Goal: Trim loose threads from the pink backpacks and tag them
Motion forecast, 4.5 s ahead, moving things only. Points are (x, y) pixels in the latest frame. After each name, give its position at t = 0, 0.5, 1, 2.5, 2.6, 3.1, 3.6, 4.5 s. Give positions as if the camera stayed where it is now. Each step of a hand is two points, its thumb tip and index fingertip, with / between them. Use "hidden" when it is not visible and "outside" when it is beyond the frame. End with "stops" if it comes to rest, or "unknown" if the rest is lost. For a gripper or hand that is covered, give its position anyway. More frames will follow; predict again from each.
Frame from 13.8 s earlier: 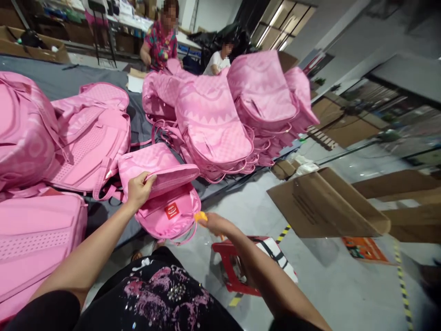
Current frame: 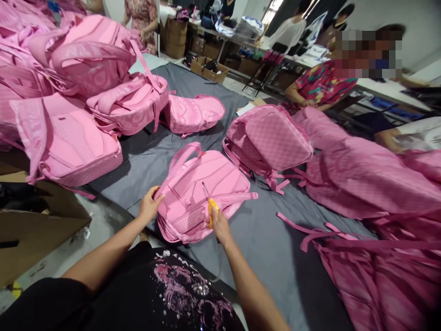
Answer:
pink backpack: (202, 195) (203, 196) (206, 196) (207, 188) stops
yellow air blow gun: (212, 209) (236, 203) hidden (248, 215) (255, 199) (234, 183) (229, 180) (248, 201)
left hand: (211, 193)/(208, 185) (223, 187)/(224, 190) (231, 193)/(230, 179) (242, 218)/(247, 209) (242, 222)/(251, 210) (249, 224)/(252, 211) stops
right hand: (262, 201)/(258, 206) (264, 200)/(268, 213) unknown

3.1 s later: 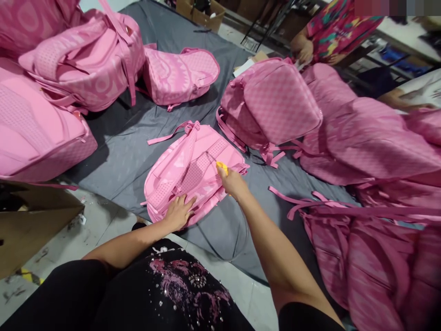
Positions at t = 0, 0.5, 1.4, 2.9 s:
pink backpack: (193, 175) (192, 173) (191, 174) (194, 155)
yellow air blow gun: (222, 168) (215, 166) (237, 187) (186, 205)
left hand: (240, 209)/(243, 195) (241, 209)/(243, 194) (240, 210)/(243, 196) (208, 165)/(211, 172)
right hand: (265, 165)/(268, 174) (263, 161)/(266, 170) (281, 186)/(280, 195) (229, 227)/(235, 229)

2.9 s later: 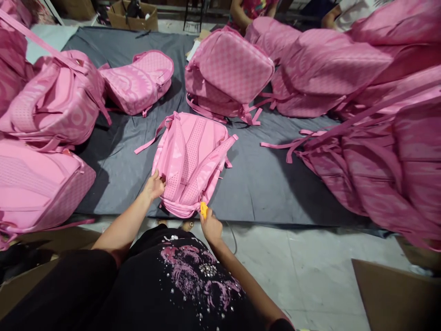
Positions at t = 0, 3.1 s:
pink backpack: (191, 163) (175, 162)
yellow air blow gun: (204, 211) (214, 234)
left hand: (206, 166)/(212, 171) (218, 213)/(219, 197)
right hand: (249, 212)/(255, 212) (259, 235)/(258, 237)

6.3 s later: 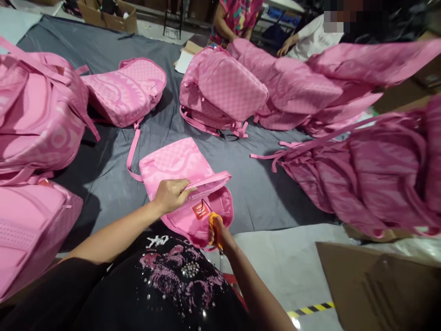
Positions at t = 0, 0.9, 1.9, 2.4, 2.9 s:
pink backpack: (186, 188) (216, 165) (196, 173) (198, 180) (204, 187)
yellow air blow gun: (214, 228) (201, 192) (202, 203) (215, 193) (232, 186)
left hand: (240, 186)/(235, 189) (255, 180)/(246, 180) (239, 139)/(242, 134) (239, 178)/(243, 160) (253, 211)/(248, 217)
right hand: (261, 208)/(253, 221) (244, 199)/(239, 211) (248, 195)/(244, 207) (252, 186)/(263, 192) (262, 175)/(273, 173)

